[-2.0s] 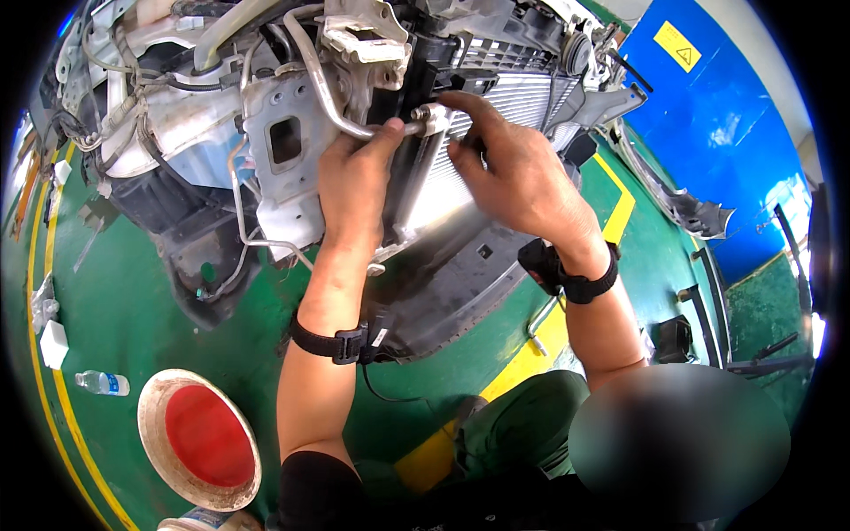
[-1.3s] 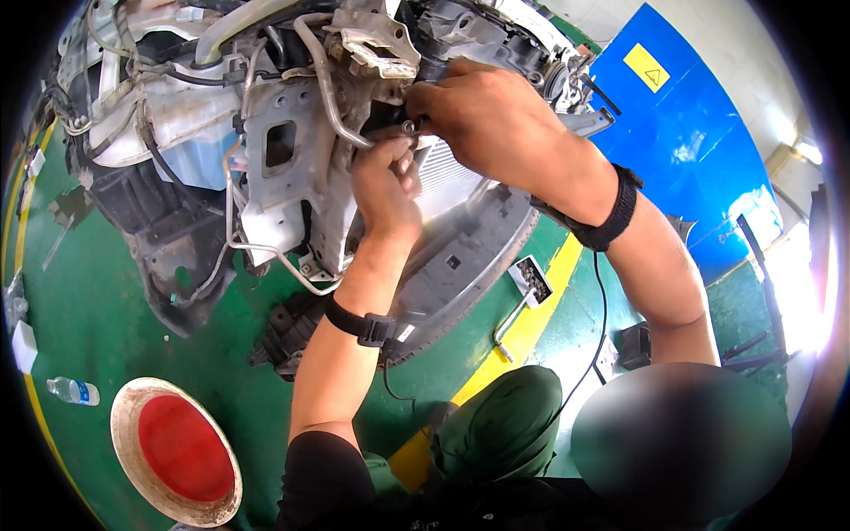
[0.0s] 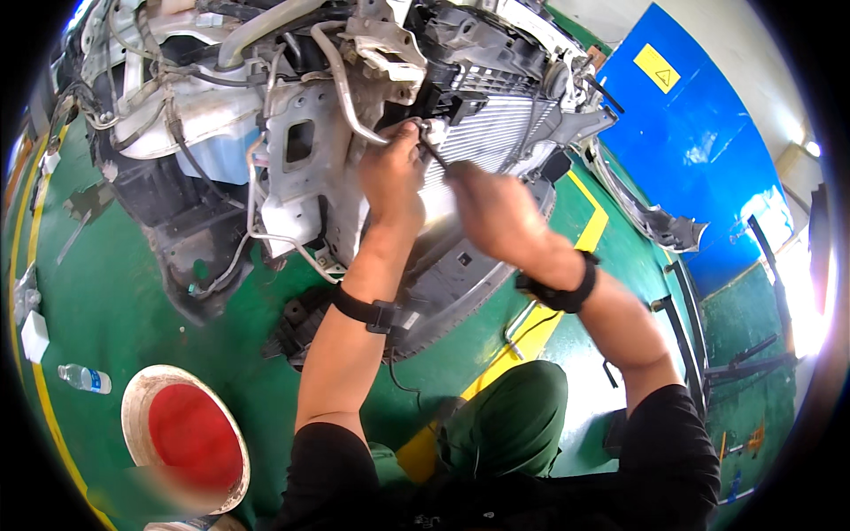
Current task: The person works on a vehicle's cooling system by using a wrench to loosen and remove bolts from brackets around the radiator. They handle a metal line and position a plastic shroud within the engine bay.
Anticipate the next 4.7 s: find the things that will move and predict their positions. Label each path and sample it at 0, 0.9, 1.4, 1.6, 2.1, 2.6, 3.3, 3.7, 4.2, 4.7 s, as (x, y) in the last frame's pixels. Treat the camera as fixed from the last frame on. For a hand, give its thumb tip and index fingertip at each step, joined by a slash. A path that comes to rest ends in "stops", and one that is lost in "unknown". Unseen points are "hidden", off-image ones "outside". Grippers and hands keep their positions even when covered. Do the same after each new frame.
metal ratchet wrench: (436, 155) (459, 164) (465, 131) (448, 170) (473, 122) (427, 177) (433, 94) (428, 177) (464, 135) (435, 113)
left hand: (408, 126)/(416, 127) (432, 126)/(440, 123) (424, 127)/(426, 131) (434, 122)/(442, 118) (430, 134)/(433, 135) (408, 130)/(423, 129) (409, 129)/(414, 134) (411, 129)/(418, 127) (406, 130)/(411, 132) (406, 126)/(404, 132)
right hand: (457, 187)/(456, 176) (468, 194)/(473, 203) (488, 135)/(495, 136) (449, 197)/(454, 196) (499, 122)/(509, 126) (435, 208)/(441, 203) (456, 62)/(476, 62) (432, 217)/(443, 215) (491, 139)/(502, 152) (466, 53)/(472, 56)

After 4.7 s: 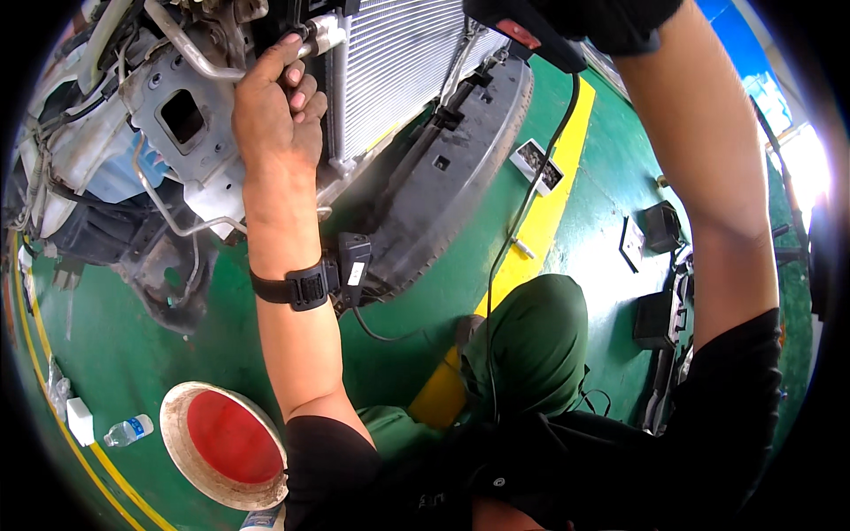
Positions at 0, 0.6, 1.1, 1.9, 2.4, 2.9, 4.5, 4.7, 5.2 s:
metal ratchet wrench: (295, 13) (319, 91) hidden hidden (316, 101) hidden (372, 8) outside outside
left hand: (282, 44)/(282, 52) (266, 48)/(275, 47) (286, 42)/(288, 43) (270, 47)/(278, 39) (269, 35)/(279, 28) (293, 22)/(296, 38) (315, 14)/(323, 9) (301, 1)/outside (268, 31)/(306, 21)
right hand: outside (343, 129)/(363, 128) unknown

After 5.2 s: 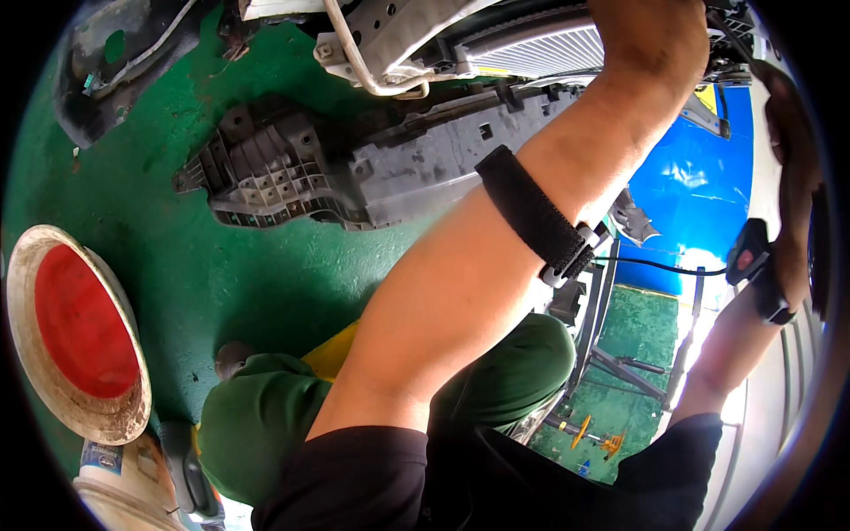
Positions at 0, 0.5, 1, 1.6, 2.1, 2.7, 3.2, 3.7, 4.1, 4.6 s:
metal ratchet wrench: (737, 45) (698, 66) (692, 65) (684, 65) (711, 51) hidden hidden hidden hidden hidden
thin bent aluminum line: (335, 13) (335, 13) (335, 13) (335, 13) (335, 13) (335, 13) (335, 13) (335, 13) outside outside
left hand: outside/(690, 9) outside/(685, 19) outside/(682, 8) outside/(667, 0) outside outside (440, 105)/(443, 112) (392, 97)/(394, 76) (392, 98)/(390, 78) (389, 92)/(376, 77)
right hand: (773, 95)/(761, 73) (702, 97)/(682, 89) (646, 66)/(626, 63) (679, 75)/(658, 72) (729, 79)/(707, 78) (613, 76)/(607, 54) (463, 61)/(442, 87) (427, 39)/(408, 50) (425, 41)/(411, 52) (419, 41)/(396, 54)

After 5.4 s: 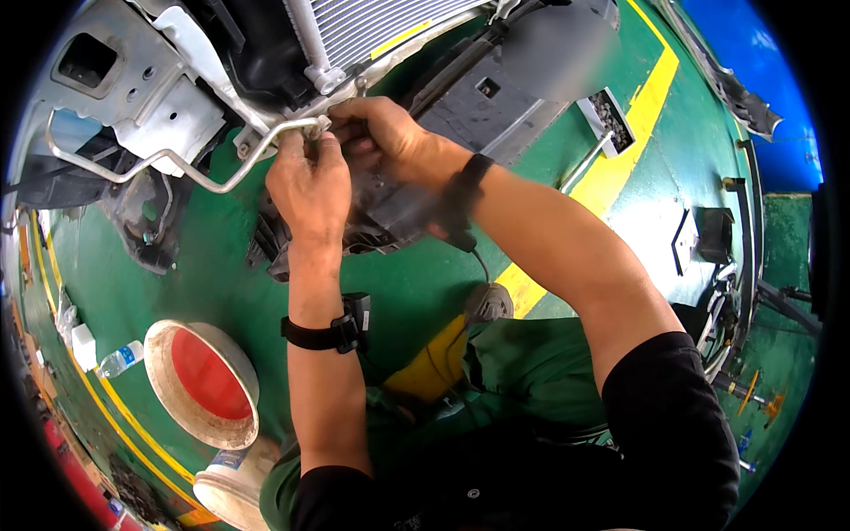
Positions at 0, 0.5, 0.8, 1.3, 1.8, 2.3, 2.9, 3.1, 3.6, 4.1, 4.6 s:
metal ratchet wrench: hidden (363, 90) (359, 77) hidden hidden hidden hidden (379, 86) (369, 111) (373, 80) (374, 83)
thin bent aluminum line: (167, 153) (176, 138) (167, 147) (167, 160) (155, 169) (151, 157) (158, 154) (170, 140) (179, 143) (181, 134) (180, 130)
left hand: (326, 135)/(319, 128) (347, 109)/(340, 105) (349, 126)/(347, 109) (204, 158)/(230, 137) (148, 148)/(181, 148) (173, 121)/(222, 111) (212, 117)/(250, 125) (216, 122)/(252, 136) (218, 134)/(234, 176) (222, 121)/(234, 156) (215, 114)/(226, 145)
right hand: (334, 112)/(328, 128) (358, 68)/(368, 105) (332, 109)/(369, 95) (324, 128)/(348, 119) (324, 131)/(342, 125) (363, 93)/(388, 94) (348, 101)/(377, 95) (355, 104)/(372, 115) (358, 133)/(338, 109) (351, 83)/(344, 103) (353, 77)/(346, 102)

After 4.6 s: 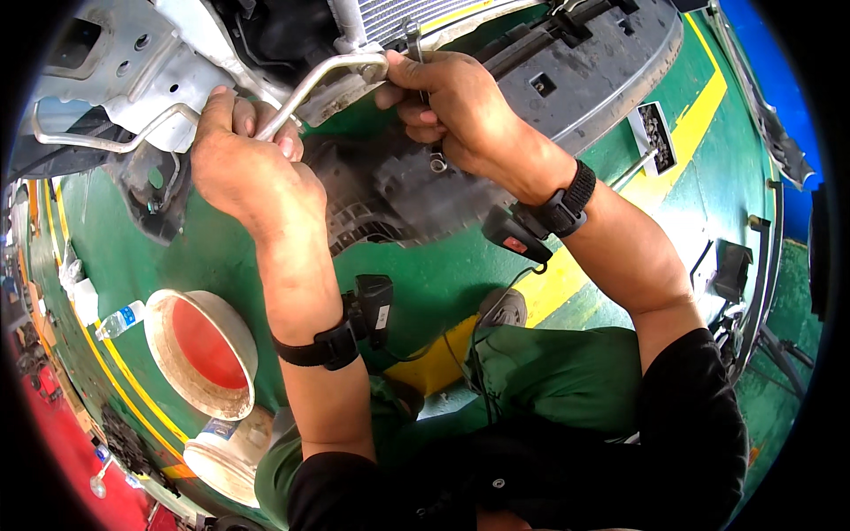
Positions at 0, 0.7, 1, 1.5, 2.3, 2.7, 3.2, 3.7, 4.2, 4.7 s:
metal ratchet wrench: (420, 66) (449, 57) (416, 70) (408, 86) (409, 74) (416, 80) (438, 58) (430, 58) (409, 72) (416, 61)
thin bent aluminum line: (179, 108) (180, 110) (173, 115) (173, 125) (165, 128) (167, 122) (172, 113) (169, 112) (170, 103) (173, 101)
left hand: (222, 90)/(232, 130) (230, 89)/(242, 126) (240, 90)/(255, 127) (239, 100)/(247, 144) (214, 97)/(247, 132) (213, 98)/(243, 135) (228, 83)/(252, 128) (212, 81)/(235, 122) (206, 78)/(223, 100) (208, 81)/(227, 105)
right hand: (394, 56)/(383, 85) (410, 79)/(406, 65) (384, 87)/(387, 63) (373, 106)/(386, 80) (369, 86)/(369, 125) (369, 91)/(363, 96) (398, 93)/(420, 61) (383, 80)/(411, 53) (362, 90)/(413, 61) (363, 95)/(402, 63)

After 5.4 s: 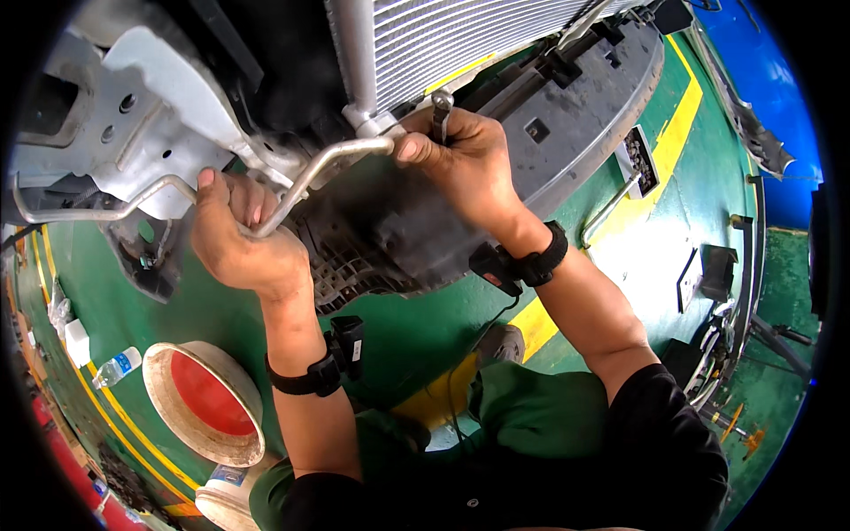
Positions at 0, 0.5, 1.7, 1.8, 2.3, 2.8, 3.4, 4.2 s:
metal ratchet wrench: (440, 122) (443, 122) (442, 119) (435, 123) (449, 164) (468, 168) (476, 159) (442, 142)
small silver bolt: hidden hidden hidden hidden hidden hidden (420, 153) (400, 128)
left hand: (203, 171)/(228, 207) (199, 176)/(221, 205) (203, 160)/(226, 207) (201, 163)/(226, 204) (243, 199)/(279, 202) (413, 178)/(424, 158) (351, 184)/(360, 163) (318, 183)/(330, 165)
right hand: (396, 145)/(396, 137) (391, 151)/(393, 134) (394, 142)/(405, 137) (389, 146)/(398, 145) (402, 160)/(406, 184) (420, 184)/(430, 173) (424, 172)/(436, 163) (403, 140)/(422, 152)

